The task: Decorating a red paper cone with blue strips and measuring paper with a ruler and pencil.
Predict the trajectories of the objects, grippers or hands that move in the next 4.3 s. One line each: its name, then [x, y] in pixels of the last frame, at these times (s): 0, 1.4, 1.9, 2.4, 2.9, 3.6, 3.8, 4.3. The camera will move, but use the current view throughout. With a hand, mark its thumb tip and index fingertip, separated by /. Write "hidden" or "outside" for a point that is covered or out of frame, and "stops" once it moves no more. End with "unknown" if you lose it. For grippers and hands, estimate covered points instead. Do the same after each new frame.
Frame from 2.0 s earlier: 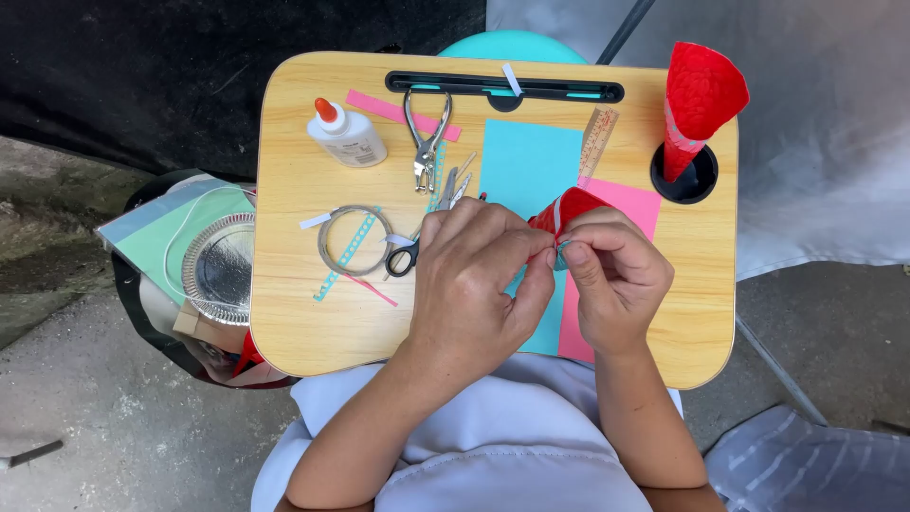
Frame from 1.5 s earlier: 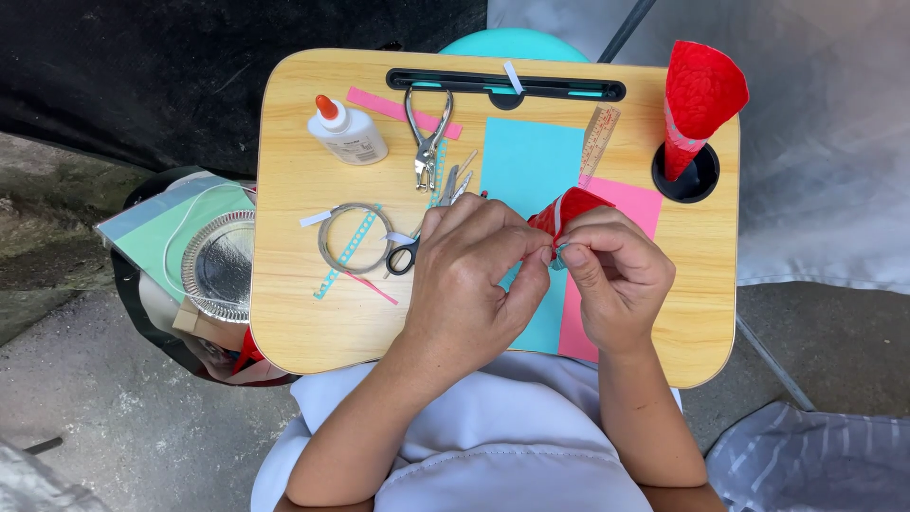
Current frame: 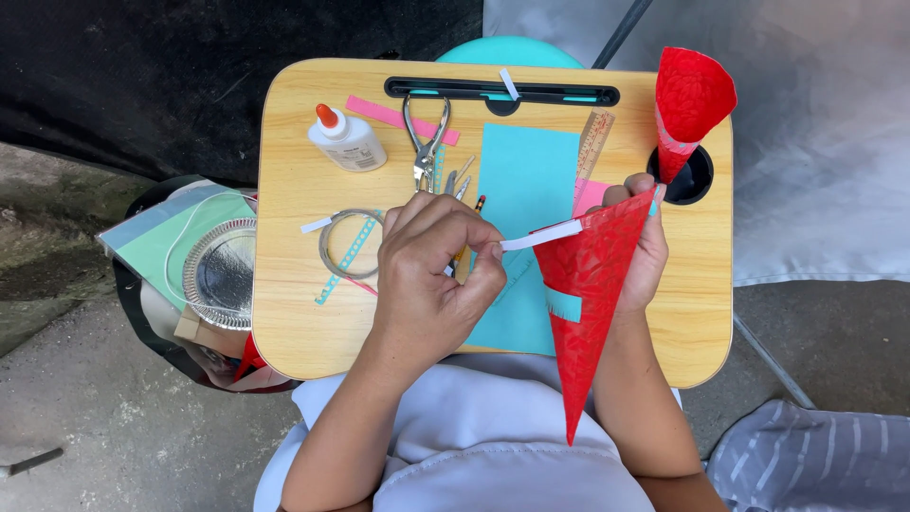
red paper cone with blue trim: [586, 292] [647, 275] [650, 268] [639, 265] [620, 267] [584, 276] [573, 280] [565, 283]
fringed blue paper strip: [518, 266] [532, 243] [534, 243] [542, 265] [529, 261] [510, 187] [509, 193] [496, 226]
white tape backing strip: [537, 238] [376, 188] stops
left hand: [493, 246]/[503, 253] [527, 255]/[516, 237] [531, 252]/[527, 227] [534, 232]/[529, 219] [528, 233]/[527, 221] [486, 232]/[487, 231] [481, 243]/[482, 246] [486, 235]/[491, 224]
right hand: [652, 192]/[643, 185] [705, 193]/[701, 179] [736, 191]/[715, 196] [728, 190]/[707, 195] [704, 191]/[690, 196] [628, 201]/[631, 190] [606, 208]/[611, 195] [597, 214]/[603, 204]

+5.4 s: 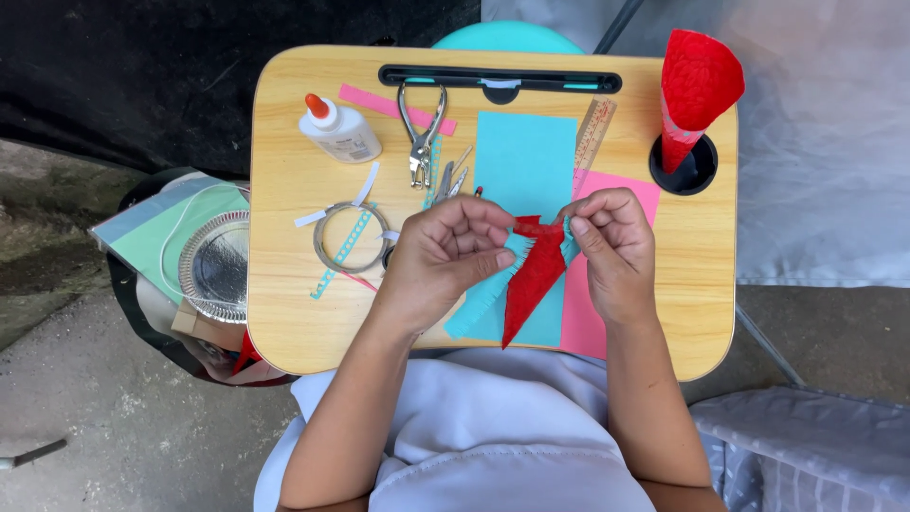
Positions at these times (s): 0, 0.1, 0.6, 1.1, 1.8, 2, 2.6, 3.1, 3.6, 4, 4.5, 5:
red paper cone with blue trim: [533, 277] [530, 283] [526, 287] [529, 289] [521, 293] stops
fringed blue paper strip: [486, 289] [500, 285] [521, 263] [527, 262] stops
left hand: [512, 260]/[510, 221] [516, 262]/[511, 233] [515, 256]/[525, 250] [517, 259]/[515, 233] [514, 256]/[510, 233] [512, 255]/[508, 231] [513, 254]/[510, 233] [515, 254]/[512, 235] [516, 258]/[512, 239] stops
right hand: [577, 217]/[584, 212] [575, 220]/[580, 218] [567, 232]/[560, 235] [558, 254]/[551, 238] [537, 266]/[549, 242] [536, 264]/[551, 242] [544, 257]/[551, 242] [539, 257]/[553, 246] [547, 246]/[570, 232] [549, 249]/[579, 232] stops

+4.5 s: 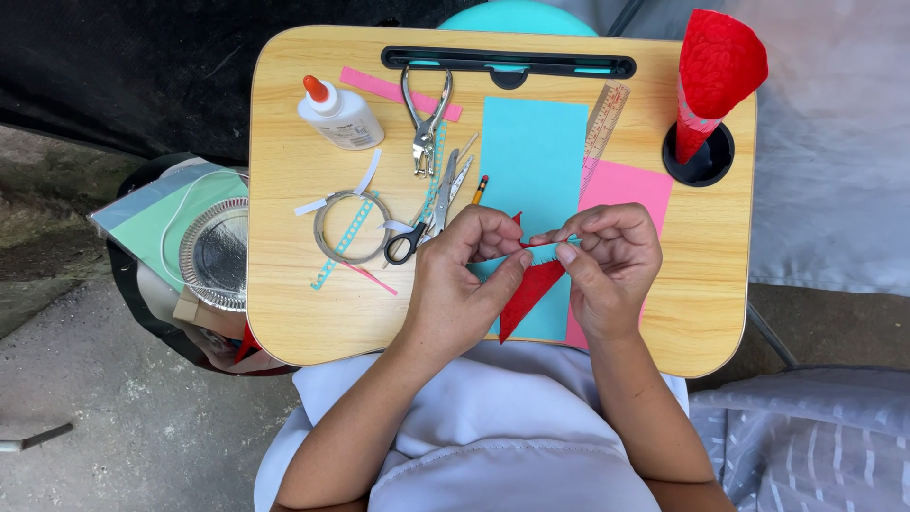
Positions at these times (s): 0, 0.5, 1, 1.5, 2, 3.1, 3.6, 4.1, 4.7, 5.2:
red paper cone with blue trim: [529, 289] [529, 289] [521, 296] [517, 296] [517, 297] [516, 289] [518, 295] [510, 278] stops
left hand: [521, 252]/[517, 234] [522, 251]/[519, 236] [535, 263]/[531, 243] [530, 259]/[526, 259] [529, 259]/[527, 261] [512, 267]/[499, 255] [511, 262]/[501, 262] [542, 264]/[534, 260] stops
right hand: [560, 245]/[593, 230] [560, 247]/[591, 232] [559, 246]/[585, 228] [542, 255]/[571, 207] [549, 250]/[574, 196] [575, 250]/[599, 197] [577, 253]/[599, 197] [567, 230]/[606, 163] [640, 173]/[738, 136] [665, 173]/[786, 141]

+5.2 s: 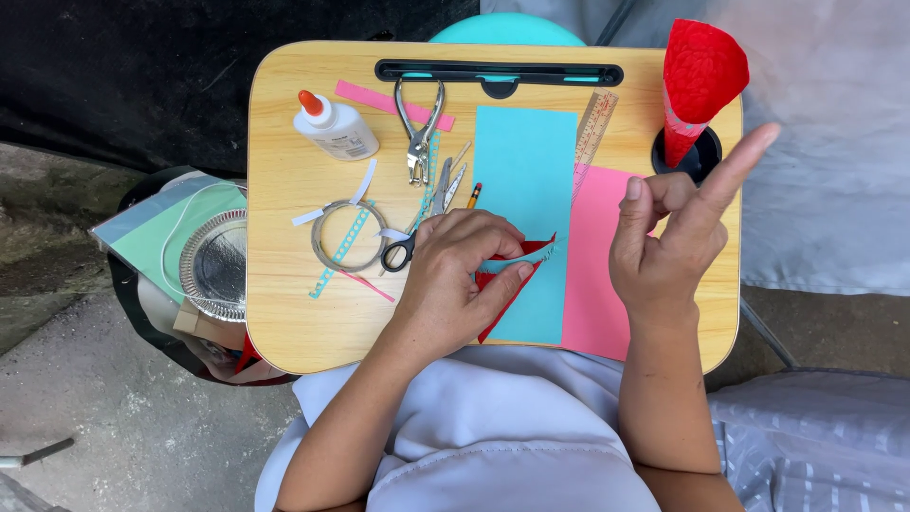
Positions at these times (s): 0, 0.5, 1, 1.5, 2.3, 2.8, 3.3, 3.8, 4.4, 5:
red paper cone with blue trim: [503, 284] [503, 283] [505, 282] [505, 286] [512, 306] [526, 285] [523, 301] [525, 308] [536, 287] [537, 298]
fringed blue paper strip: [512, 262] [511, 262] [511, 259] [511, 261] [522, 274] [520, 277] [534, 284] [537, 288] [537, 293] [539, 302]
left hand: [527, 267]/[517, 265] [528, 267]/[518, 265] [527, 265]/[517, 265] [527, 266]/[517, 264] [532, 279]/[530, 277] [530, 285]/[527, 262] [512, 278]/[505, 273] [514, 279]/[510, 280] [532, 298]/[525, 279] [519, 297]/[515, 309]
right hand: [649, 177]/[760, 144] [686, 176]/[820, 155] [713, 172]/[858, 164] [721, 177]/[864, 174] [548, 278]/[559, 189] [547, 285]/[560, 203] [562, 288]/[587, 208] [564, 292]/[587, 218] [555, 289]/[569, 237] [553, 297]/[561, 220]

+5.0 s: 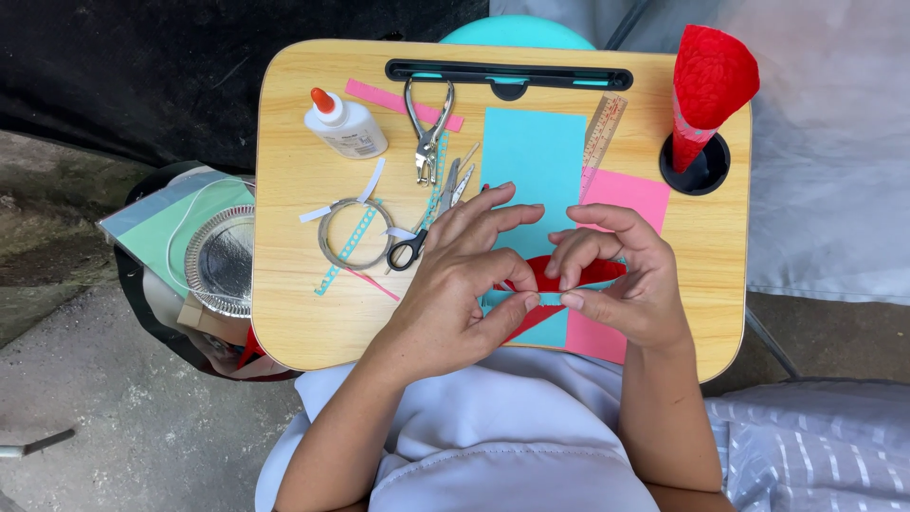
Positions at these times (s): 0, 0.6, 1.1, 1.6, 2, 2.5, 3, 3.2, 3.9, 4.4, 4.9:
red paper cone with blue trim: [547, 294] [536, 282] [523, 314] [540, 307] [530, 309] [529, 313] [527, 313] [527, 311] [527, 286] [532, 211] [530, 228]
fringed blue paper strip: [549, 299] [543, 304] [533, 284] [544, 266] [542, 260] [537, 264] [538, 269] [543, 266] [547, 235] [538, 148] [544, 171]
left hand: [530, 293]/[526, 305] [520, 311]/[519, 315] [485, 281]/[483, 281] [519, 263]/[520, 249] [520, 256]/[526, 250] [524, 263]/[530, 262] [527, 268]/[533, 268] [529, 268]/[535, 270] [533, 234]/[536, 239] [535, 158]/[549, 164] [535, 174]/[542, 179]
right hand: [563, 294]/[573, 217] [599, 317]/[620, 193] [584, 274]/[565, 212] [561, 270]/[565, 232] [523, 293]/[549, 240] [548, 254]/[545, 255] [546, 254]/[544, 257] [559, 252]/[547, 254] [549, 222]/[543, 214] [568, 121]/[567, 130] [556, 145]/[557, 156]

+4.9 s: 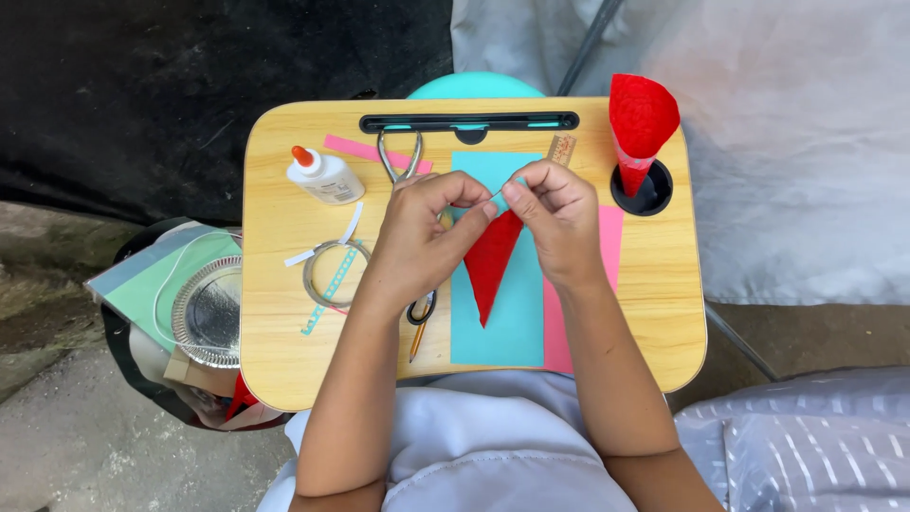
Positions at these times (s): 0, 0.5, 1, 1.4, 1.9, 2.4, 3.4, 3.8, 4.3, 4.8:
red paper cone with blue trim: [489, 256] [480, 272] [482, 274] [485, 282] [486, 285] [476, 280] [471, 258] [462, 258] [474, 280] [462, 261]
fringed blue paper strip: [496, 205] [499, 219] [495, 222] [496, 227] [494, 221] [485, 226] [479, 216] [478, 221] [496, 244] [497, 242]
left hand: [487, 208]/[494, 212] [476, 223]/[487, 230] [477, 217]/[483, 225] [473, 217]/[479, 226] [477, 229]/[485, 229] [473, 227]/[480, 221] [483, 226]/[484, 224] [476, 227]/[479, 229] [470, 234]/[479, 223] [476, 239]/[484, 227]
right hand: [504, 182]/[507, 192] [523, 207]/[505, 212] [493, 226]/[497, 232] [505, 225]/[509, 234] [509, 215]/[511, 205] [504, 227]/[508, 220] [499, 230]/[500, 224] [499, 234]/[497, 229] [514, 232]/[510, 225] [510, 230]/[514, 222]

